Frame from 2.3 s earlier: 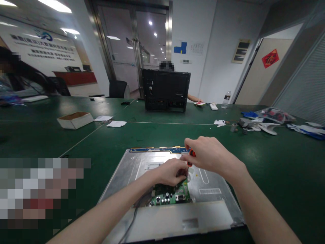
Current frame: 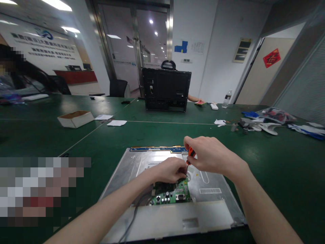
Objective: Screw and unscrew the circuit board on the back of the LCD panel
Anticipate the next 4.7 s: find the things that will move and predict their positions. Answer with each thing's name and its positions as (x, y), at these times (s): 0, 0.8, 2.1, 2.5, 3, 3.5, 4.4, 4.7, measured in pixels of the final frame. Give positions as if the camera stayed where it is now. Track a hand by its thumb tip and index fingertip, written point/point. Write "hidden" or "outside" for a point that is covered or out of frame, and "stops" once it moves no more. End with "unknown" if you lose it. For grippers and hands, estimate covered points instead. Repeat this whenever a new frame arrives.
orange-and-black screwdriver: (190, 157) (190, 157) (190, 158) (190, 157) (189, 157) (189, 156) (196, 151) (198, 148)
left hand: (182, 178)/(185, 178) (183, 177)/(185, 178) (182, 177)/(185, 179) (182, 177)/(186, 179) (181, 177)/(186, 179) (181, 177)/(187, 180) (179, 167)/(184, 167) (162, 154)/(161, 156)
right hand: (192, 157)/(190, 152) (185, 156)/(188, 150) (191, 158)/(188, 153) (190, 157)/(188, 154) (189, 156)/(185, 153) (185, 156)/(188, 153) (193, 150)/(196, 147) (195, 148)/(199, 145)

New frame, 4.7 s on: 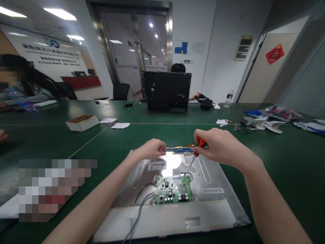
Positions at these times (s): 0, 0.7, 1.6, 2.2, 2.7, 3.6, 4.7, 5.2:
orange-and-black screwdriver: (199, 148) (199, 148) (199, 148) (197, 167) (191, 167) (190, 170) (195, 190) (195, 189)
left hand: (165, 155)/(164, 156) (172, 171)/(174, 173) (187, 201)/(191, 199) (190, 219)/(195, 210) (189, 218)/(194, 207) (186, 217)/(194, 205) (187, 203)/(192, 198) (187, 198)/(191, 194)
right hand: (196, 148)/(199, 145) (196, 147)/(201, 144) (196, 149)/(200, 144) (193, 165)/(194, 162) (187, 168)/(188, 164) (186, 171)/(187, 167) (198, 193)/(196, 194) (200, 191)/(195, 192)

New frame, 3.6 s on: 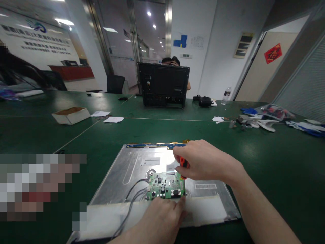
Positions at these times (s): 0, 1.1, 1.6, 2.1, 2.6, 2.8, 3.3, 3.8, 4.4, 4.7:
orange-and-black screwdriver: (183, 167) (188, 187) (187, 186) (189, 180) stops
left hand: (178, 213)/(186, 201) (179, 198)/(185, 194) (180, 194)/(184, 190) (180, 195)/(184, 192) (182, 194)/(185, 192) (182, 194)/(185, 191) stops
right hand: (180, 167)/(181, 163) (190, 190)/(188, 191) (193, 187)/(188, 189) (188, 182)/(191, 179) (188, 181)/(191, 181) (192, 183)/(190, 183) (189, 181)/(189, 181) (190, 185)/(188, 183) (191, 185)/(188, 184) (186, 184)/(189, 183)

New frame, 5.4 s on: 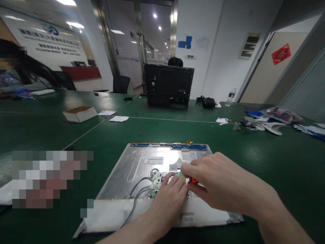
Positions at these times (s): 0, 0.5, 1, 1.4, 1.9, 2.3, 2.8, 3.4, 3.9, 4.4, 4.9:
orange-and-black screwdriver: (193, 181) (191, 181) (193, 180) (193, 179) (194, 178) (193, 177) (193, 177) (194, 176) stops
right hand: (192, 184)/(192, 184) (194, 183)/(190, 182) (196, 183)/(191, 181) (192, 182)/(193, 181) (191, 181)/(195, 181) (190, 179)/(191, 179) (191, 180)/(190, 178) (188, 179)/(191, 175) (188, 179)/(191, 175) (189, 179)/(190, 174) (190, 176)/(189, 172)

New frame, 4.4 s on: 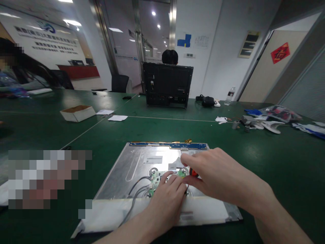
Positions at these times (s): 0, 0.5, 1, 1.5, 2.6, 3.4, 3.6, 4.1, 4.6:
right hand: (187, 178)/(188, 173) (189, 175)/(188, 171) (192, 176)/(188, 173) (193, 177)/(189, 174) (195, 181)/(188, 177) (187, 175)/(189, 172) (192, 180)/(191, 177) (192, 180)/(190, 178) (188, 178)/(190, 174)

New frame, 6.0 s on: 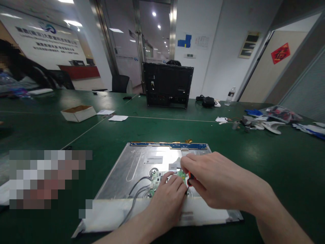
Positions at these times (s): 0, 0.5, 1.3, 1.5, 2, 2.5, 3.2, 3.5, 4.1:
right hand: (195, 180)/(191, 180) (195, 181)/(191, 179) (187, 177)/(188, 174) (192, 183)/(188, 180) (192, 178)/(189, 175) (190, 182)/(188, 177) (196, 180)/(190, 177) (187, 175)/(188, 171) (186, 178)/(186, 172)

